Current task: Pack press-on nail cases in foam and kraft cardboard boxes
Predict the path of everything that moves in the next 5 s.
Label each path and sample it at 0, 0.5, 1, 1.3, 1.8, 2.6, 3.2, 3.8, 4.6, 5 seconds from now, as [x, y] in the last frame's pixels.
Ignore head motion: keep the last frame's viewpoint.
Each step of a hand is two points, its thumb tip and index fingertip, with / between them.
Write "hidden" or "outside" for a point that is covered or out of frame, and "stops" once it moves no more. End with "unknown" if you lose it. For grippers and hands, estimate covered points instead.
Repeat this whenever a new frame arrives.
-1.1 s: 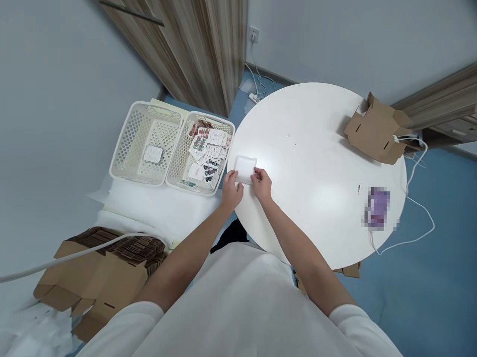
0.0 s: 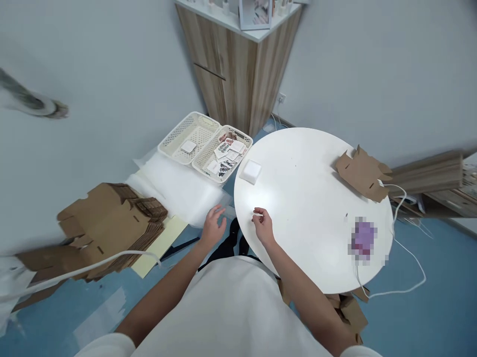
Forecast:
foldable kraft cardboard box: [103, 226] [103, 226] [109, 229] [114, 229] [101, 225] [154, 223] [261, 228] [297, 229] [297, 221] [296, 218]
left hand: [225, 218]/[227, 210] [176, 246]/[178, 238] [117, 259]/[116, 249] [117, 260]/[114, 248] [112, 260]/[114, 248] [130, 266]/[122, 253] [220, 234]/[218, 223] [268, 234]/[265, 231] [272, 238]/[272, 240] [274, 231]/[292, 216]
right hand: [255, 216]/[255, 210] [212, 234]/[212, 232] [143, 225]/[139, 214] [146, 219]/[144, 215] [132, 212]/[135, 206] [165, 215]/[167, 207] [286, 233]/[285, 224] [322, 250]/[322, 237] [324, 224]/[326, 221] [320, 231]/[322, 223]

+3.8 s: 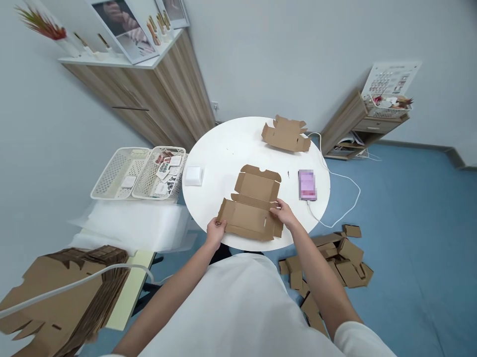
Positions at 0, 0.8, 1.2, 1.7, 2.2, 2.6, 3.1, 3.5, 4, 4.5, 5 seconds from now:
foldable kraft cardboard box: [252, 204] [250, 197] [248, 195] [247, 198] [245, 199] [244, 200] [243, 201] [243, 201] [241, 201] stops
left hand: [226, 220]/[224, 220] [232, 222]/[233, 224] [232, 215]/[240, 196] [232, 220]/[239, 197] [221, 213]/[217, 202] [220, 207]/[220, 204] [218, 218]/[224, 202] [217, 214]/[224, 206] [224, 212]/[222, 202] [222, 213]/[220, 211] [222, 210]/[220, 209]
right hand: [272, 209]/[271, 199] [271, 188]/[273, 186] [269, 195]/[270, 189] [255, 225]/[253, 199] [253, 226]/[252, 199] [252, 227]/[251, 199] [252, 228]/[249, 201] [250, 229]/[247, 202] [249, 229]/[246, 203] [246, 234]/[243, 205] [246, 239]/[242, 209]

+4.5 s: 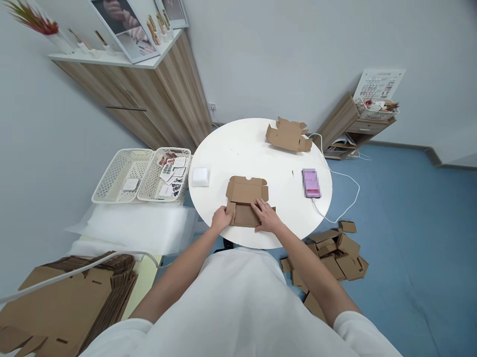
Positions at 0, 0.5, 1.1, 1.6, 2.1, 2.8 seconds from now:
left hand: [231, 213]/[229, 211] [231, 210]/[228, 208] [231, 212]/[227, 208] [234, 229]/[236, 198] [237, 228]/[236, 198] [241, 226]/[239, 197]
right hand: [256, 232]/[251, 204] [256, 237]/[251, 209] [255, 233]/[250, 212] [261, 233]/[257, 207] [264, 218]/[267, 203] [267, 215]/[266, 212]

